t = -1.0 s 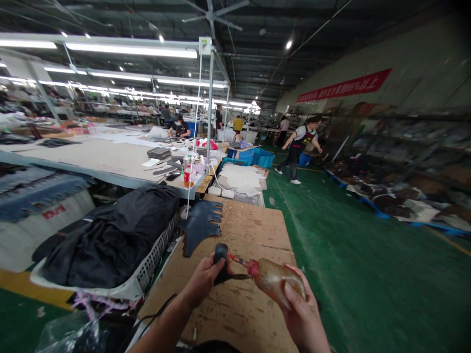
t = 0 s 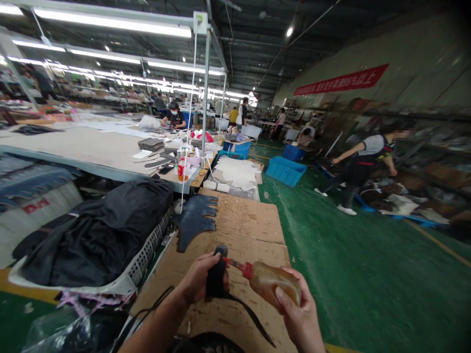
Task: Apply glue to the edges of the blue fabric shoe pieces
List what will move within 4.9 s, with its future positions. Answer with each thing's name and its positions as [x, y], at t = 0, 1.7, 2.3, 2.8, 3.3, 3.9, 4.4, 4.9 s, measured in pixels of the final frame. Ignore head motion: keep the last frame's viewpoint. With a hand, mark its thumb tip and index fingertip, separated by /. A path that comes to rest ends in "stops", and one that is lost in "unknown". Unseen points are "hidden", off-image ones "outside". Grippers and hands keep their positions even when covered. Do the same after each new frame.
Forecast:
glue squeeze bottle with red nozzle: [272, 282] [290, 282] [289, 292] [285, 287] [282, 291] [278, 295] [275, 301] [275, 297]
curved blue shoe piece: [217, 278] [228, 265] [229, 275] [222, 266] stops
left hand: [222, 254]/[226, 267] [236, 265]/[242, 261] [219, 265]/[230, 264] stops
right hand: [276, 287]/[282, 270] [311, 295]/[309, 274] [299, 292]/[297, 275] [293, 285]/[293, 273] unknown

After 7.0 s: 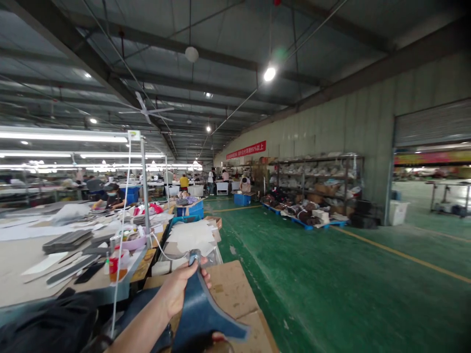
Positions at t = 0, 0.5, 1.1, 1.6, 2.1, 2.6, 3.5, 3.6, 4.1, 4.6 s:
glue squeeze bottle with red nozzle: hidden hidden [272, 336] [262, 321] [260, 319] [264, 325] outside [220, 344] outside outside
curved blue shoe piece: [200, 314] [203, 325] [191, 325] outside outside [184, 334] [184, 350] [184, 350] outside outside
left hand: [202, 261]/[205, 260] [207, 268]/[211, 270] [207, 282]/[211, 286] [210, 299]/[211, 312] [214, 306]/[215, 320] [210, 295]/[211, 308] [199, 275]/[201, 279] [163, 272]/[168, 279] outside [148, 346]/[156, 340]

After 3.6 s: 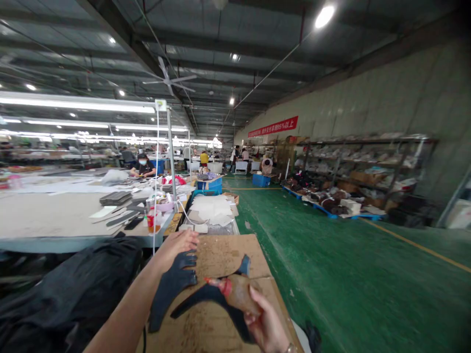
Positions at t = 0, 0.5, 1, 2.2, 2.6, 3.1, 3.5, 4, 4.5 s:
glue squeeze bottle with red nozzle: [241, 293] [239, 306] [261, 314] [240, 294] [240, 294] [247, 292] [247, 292] [250, 294] [251, 297]
curved blue shoe piece: [215, 296] [207, 322] [210, 312] hidden [189, 330] [186, 334] [188, 336] [189, 342] [194, 338]
left hand: [194, 230]/[196, 237] [187, 306]/[203, 312] [182, 282]/[187, 279] unknown
right hand: [248, 290]/[245, 287] [248, 304]/[242, 304] [268, 315]/[262, 313] [242, 296]/[249, 285] [241, 296]/[247, 285] [248, 296]/[254, 286] [247, 295]/[253, 285] [252, 297]/[256, 286] [253, 299]/[257, 287]

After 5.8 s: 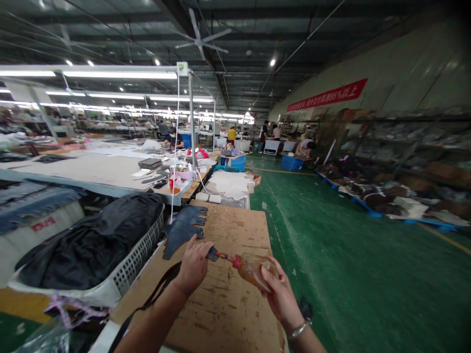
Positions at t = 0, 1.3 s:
glue squeeze bottle with red nozzle: [255, 271] [213, 259]
curved blue shoe piece: [208, 255] [179, 245]
left hand: [206, 255]/[215, 245] [178, 245]/[186, 236]
right hand: [262, 269]/[265, 259] [216, 257]/[216, 255]

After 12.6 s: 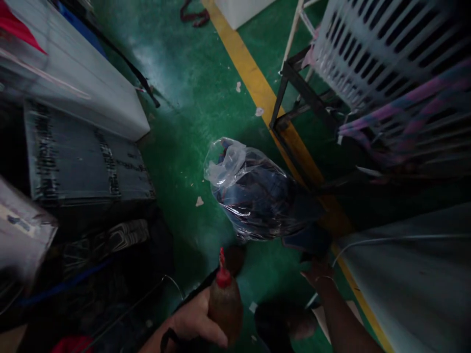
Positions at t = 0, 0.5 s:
dark blue shoe piece: [308, 240] outside

